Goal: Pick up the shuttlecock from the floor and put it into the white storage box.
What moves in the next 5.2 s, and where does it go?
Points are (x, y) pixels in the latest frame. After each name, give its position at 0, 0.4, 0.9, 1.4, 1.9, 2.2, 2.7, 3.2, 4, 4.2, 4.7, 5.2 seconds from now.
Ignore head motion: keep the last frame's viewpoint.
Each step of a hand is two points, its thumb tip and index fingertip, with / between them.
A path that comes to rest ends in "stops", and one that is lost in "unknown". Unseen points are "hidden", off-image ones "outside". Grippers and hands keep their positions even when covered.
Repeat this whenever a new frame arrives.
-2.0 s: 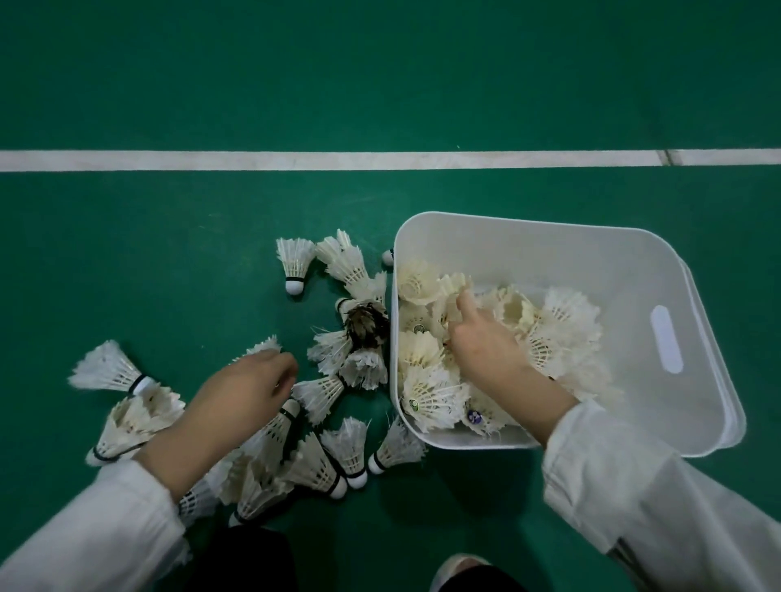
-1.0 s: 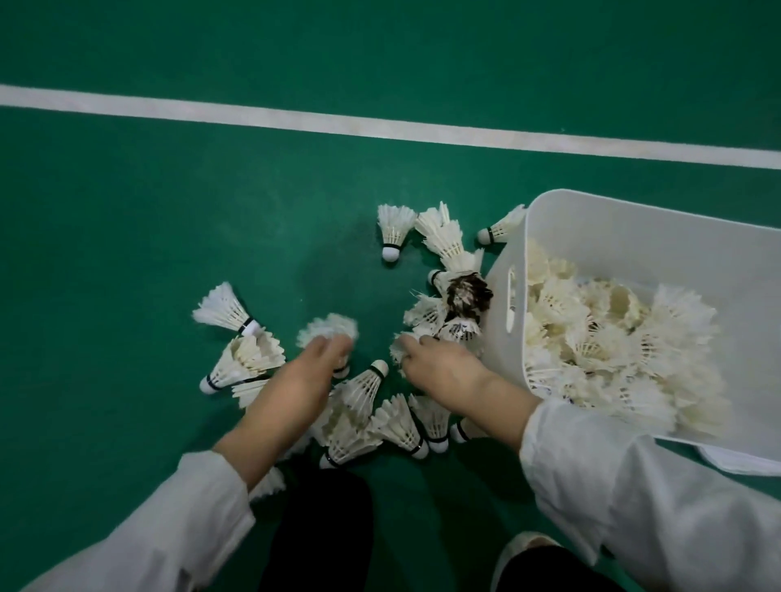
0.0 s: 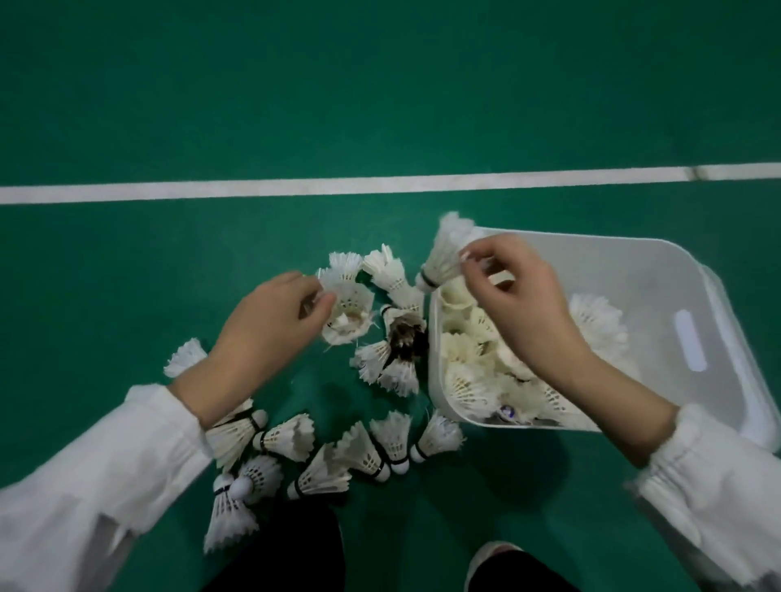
white feather shuttlecock: (445, 250) (626, 291) (528, 286) (540, 281) (540, 281) hidden hidden hidden hidden hidden hidden hidden
white feather shuttlecock: (332, 282) (530, 231) (497, 287) (490, 300) (494, 308) (502, 344) (486, 327) (580, 277) (566, 281) stops
white feather shuttlecock: (348, 315) (523, 272) (511, 322) (511, 333) (541, 304) (503, 273) (494, 280) stops
left hand: (334, 291)/(320, 315) (529, 240)/(501, 260) (502, 298)/(488, 318) (499, 307)/(485, 322) (502, 317)/(496, 324) (497, 340)/(502, 323) (487, 331)/(489, 330) (525, 288)/(534, 269) (357, 332)/(355, 336) (334, 351)/(334, 354) (249, 407)/(260, 402) (234, 407)/(230, 405)
right hand: (462, 262)/(455, 259) (642, 288)/(630, 288) (534, 299)/(519, 302) (523, 340)/(511, 312) (540, 321)/(544, 323) (515, 292)/(520, 296) (507, 292)/(500, 280) (577, 295)/(569, 300) (539, 278)/(546, 281) (426, 331)/(436, 331) (365, 372)/(350, 351) (329, 371)/(333, 350)

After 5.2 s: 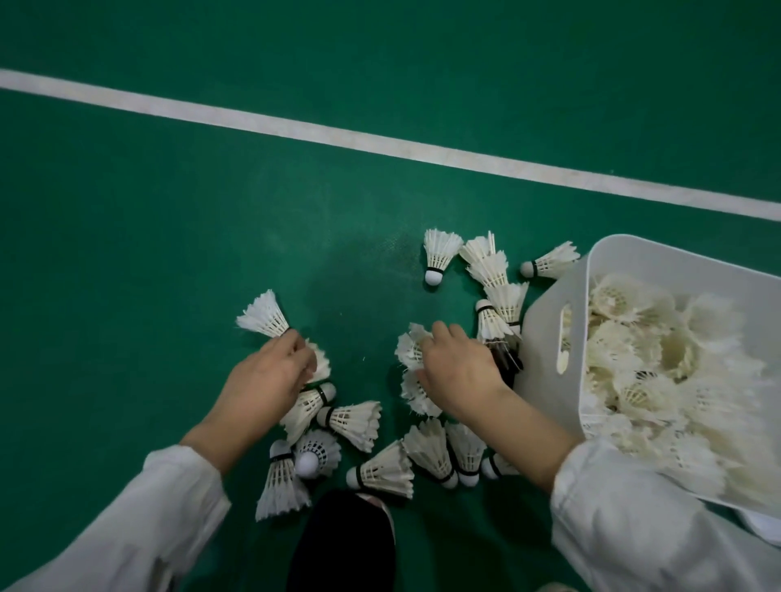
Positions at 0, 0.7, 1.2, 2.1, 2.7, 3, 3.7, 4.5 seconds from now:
white feather shuttlecock: (354, 422) (344, 403) (343, 336) (680, 294) hidden hidden hidden hidden
cream feather shuttlecock: (312, 360) (291, 339) (221, 287) (610, 188) (608, 309) (607, 311) (630, 297) (627, 335)
white feather shuttlecock: (265, 316) (265, 316) (271, 324) (604, 284) (636, 381) (642, 382) (696, 358) (647, 335)
left hand: (311, 375)/(308, 372) (269, 329)/(281, 323) (266, 320)/(246, 297) (634, 266)/(602, 241) (645, 378)/(634, 368) (654, 383)/(640, 372) (729, 367)/(713, 360) (651, 362)/(652, 357)
right hand: (421, 361)/(425, 338) (361, 409)/(367, 415) (355, 342)/(351, 348) (706, 264)/(697, 280) (641, 407)/(637, 404) (695, 404)/(690, 368) (691, 381)/(734, 314) (653, 356)/(641, 351)

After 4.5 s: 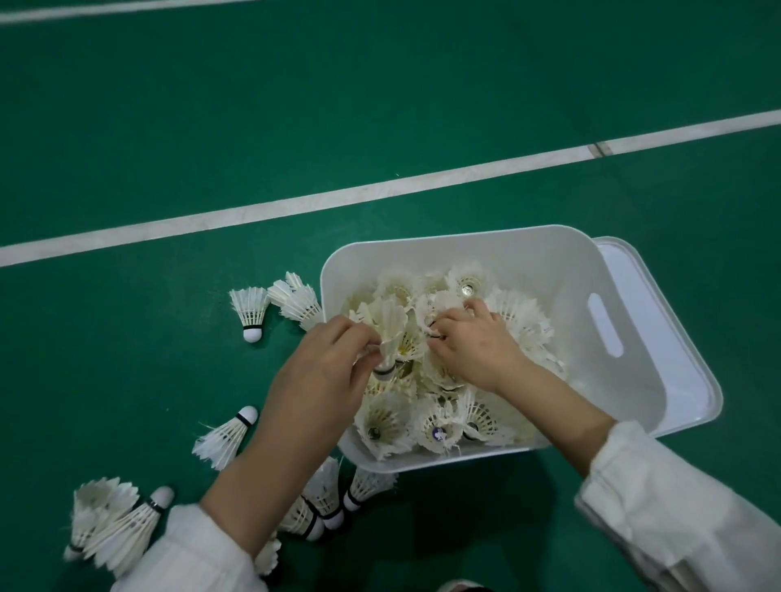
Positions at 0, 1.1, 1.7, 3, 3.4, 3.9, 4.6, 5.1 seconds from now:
cream feather shuttlecock: (387, 330) (494, 295) (471, 317) hidden hidden hidden hidden hidden
white feather shuttlecock: (225, 438) (225, 438) hidden (213, 439) (203, 437) (192, 321) (370, 376) (372, 370)
white feather shuttlecock: (259, 459) (259, 459) (259, 459) (240, 436) (241, 427) (280, 278) (405, 334) (397, 346)
left hand: (377, 354)/(377, 350) (422, 288)/(428, 269) (270, 397)/(276, 391) (190, 432)/(193, 422) (182, 423)/(186, 425) (171, 297)/(177, 306) (369, 339)/(369, 336) (355, 333)/(358, 339)
right hand: (428, 335)/(432, 330) (501, 307)/(503, 308) (461, 338)/(460, 330) (273, 424)/(238, 408) (206, 460)/(247, 407) (271, 308)/(291, 303) (410, 352)/(413, 350) (408, 359)/(414, 366)

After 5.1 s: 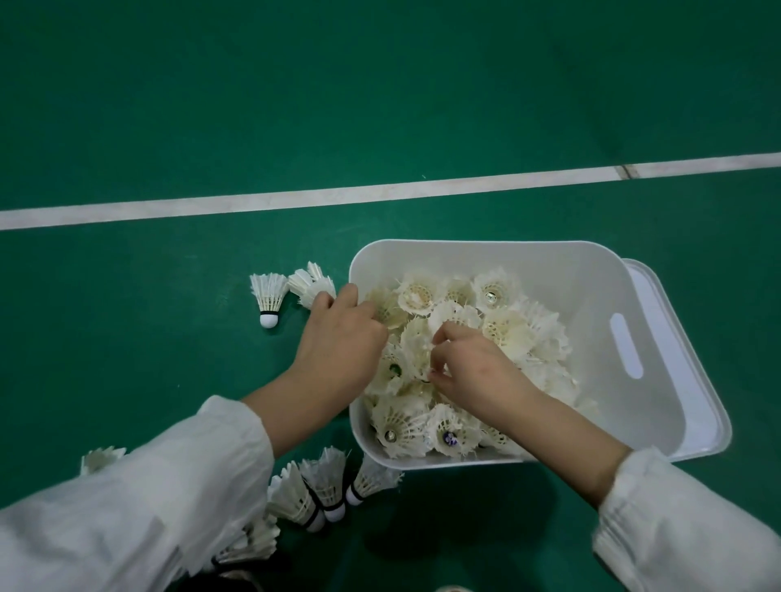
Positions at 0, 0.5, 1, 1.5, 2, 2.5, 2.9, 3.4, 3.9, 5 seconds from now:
cream feather shuttlecock: (294, 497) (294, 497) (304, 500) (209, 432) (241, 456) (242, 218) (305, 252) (298, 235) (302, 221) (296, 310)
white feather shuttlecock: (327, 481) (327, 481) (324, 496) (307, 441) (270, 428) (429, 260) hidden hidden hidden hidden
cream feather shuttlecock: (250, 541) (250, 541) (250, 541) (250, 541) (245, 512) (315, 305) (361, 323) (365, 306) (399, 287) (387, 301)
left hand: (380, 330)/(381, 336) (271, 373)/(280, 365) (285, 507)/(286, 478) (197, 466)/(238, 431) (222, 514)/(237, 485) (293, 288)/(276, 287) (347, 318)/(328, 311) (349, 298)/(327, 295) (335, 266)/(333, 258) (286, 337)/(291, 328)
right hand: (430, 361)/(434, 368) (408, 352)/(401, 331) (333, 498)/(315, 464) (311, 453)/(301, 445) (275, 446)/(267, 440) (433, 270)/(433, 269) (392, 320)/(382, 323) (375, 306)/(367, 263) (377, 284)/(397, 249) (376, 308)/(393, 319)

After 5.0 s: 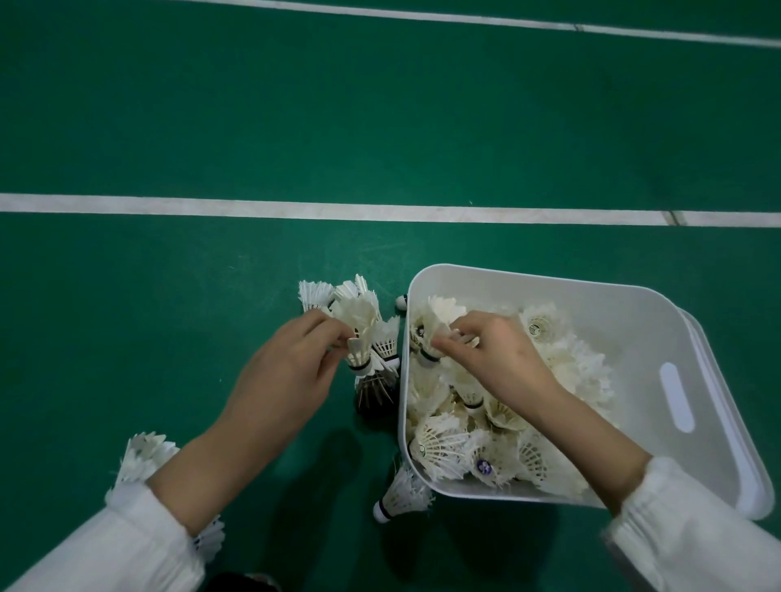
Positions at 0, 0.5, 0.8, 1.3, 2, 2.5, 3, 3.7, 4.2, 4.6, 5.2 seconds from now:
cream feather shuttlecock: (356, 325) (359, 330) (358, 331) (386, 327) (442, 438) stops
cream feather shuttlecock: (438, 325) (450, 319) (427, 329) (433, 347) (433, 347) hidden hidden hidden hidden hidden hidden
cream feather shuttlecock: (144, 459) (144, 459) (144, 459) (144, 459) (144, 459) (144, 459) (144, 461) (95, 468) (130, 527) (127, 372) (512, 285)
cream feather shuttlecock: (174, 490) (174, 490) (174, 490) (174, 490) (174, 490) (174, 490) (174, 490) (219, 462) (235, 437) (244, 367) (535, 423)
white feather shuttlecock: (148, 588) (148, 588) (148, 588) (148, 588) (148, 588) (148, 588) (148, 588) (148, 588) (141, 585) (152, 427) (537, 359)
left hand: (345, 350)/(351, 341) (347, 356)/(352, 351) (347, 357)/(353, 351) (375, 340)/(378, 335) (301, 406)/(303, 403) (199, 491)/(208, 484) (102, 486)/(117, 447) (72, 512)/(105, 455) outside/(120, 590) (122, 405)/(119, 414) (537, 320)/(509, 343)
right hand: (431, 331)/(443, 342) (439, 323)/(447, 336) (412, 351)/(410, 349) (449, 351)/(440, 315) (440, 469)/(440, 473) (427, 421)/(426, 416) (179, 498)/(171, 473) (218, 465)/(208, 432) (219, 462)/(243, 442) (221, 402)/(248, 379) (545, 465)/(546, 455)

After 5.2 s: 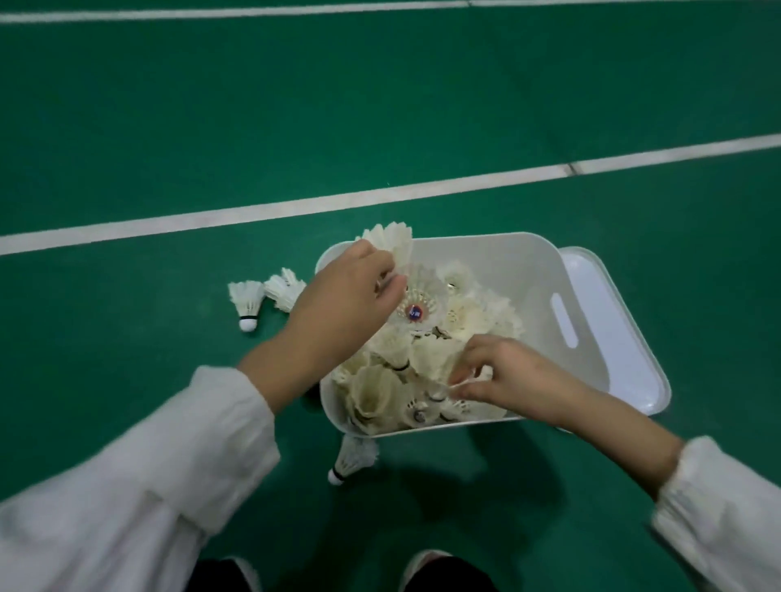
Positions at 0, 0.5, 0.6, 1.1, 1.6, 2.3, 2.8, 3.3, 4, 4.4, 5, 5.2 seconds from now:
cream feather shuttlecock: (389, 245) (374, 272) (368, 272) (390, 258) (385, 276) (415, 269) (406, 297) stops
cream feather shuttlecock: (437, 361) (420, 392) stops
white feather shuttlecock: (416, 304) (405, 324) (400, 322) (458, 300) (430, 350) (430, 349) (430, 349) (430, 349) (430, 349) hidden hidden hidden
white feather shuttlecock: (157, 541) (157, 541) (157, 541) (157, 541) (157, 541) (157, 541) (157, 541) (169, 534) (211, 441) (245, 344) (289, 332) (271, 333)
white feather shuttlecock: (354, 458) (354, 458) (354, 458) (354, 458) (354, 458) (354, 458) (354, 458) (351, 434) (253, 417) (325, 308) (403, 327) (409, 322)
left hand: (405, 270)/(385, 294) (393, 298)/(383, 314) (389, 297)/(379, 313) (398, 261)/(391, 248) (379, 277)/(377, 272) (377, 278)/(384, 270) (213, 430)/(215, 434) (162, 531)/(155, 511) (202, 445)/(205, 386) (240, 353)/(235, 358) (291, 351)/(283, 347) (276, 344)/(273, 346)
right hand: (444, 393)/(448, 385) (434, 407)/(420, 391) (434, 390)/(416, 361) (445, 319)/(454, 318) (425, 366)/(433, 351) (420, 283)/(424, 285) (406, 315)/(402, 301) (316, 485)/(320, 475) (273, 421)/(230, 379) (318, 320)/(290, 288) (406, 329)/(381, 301) (414, 324)/(394, 296)

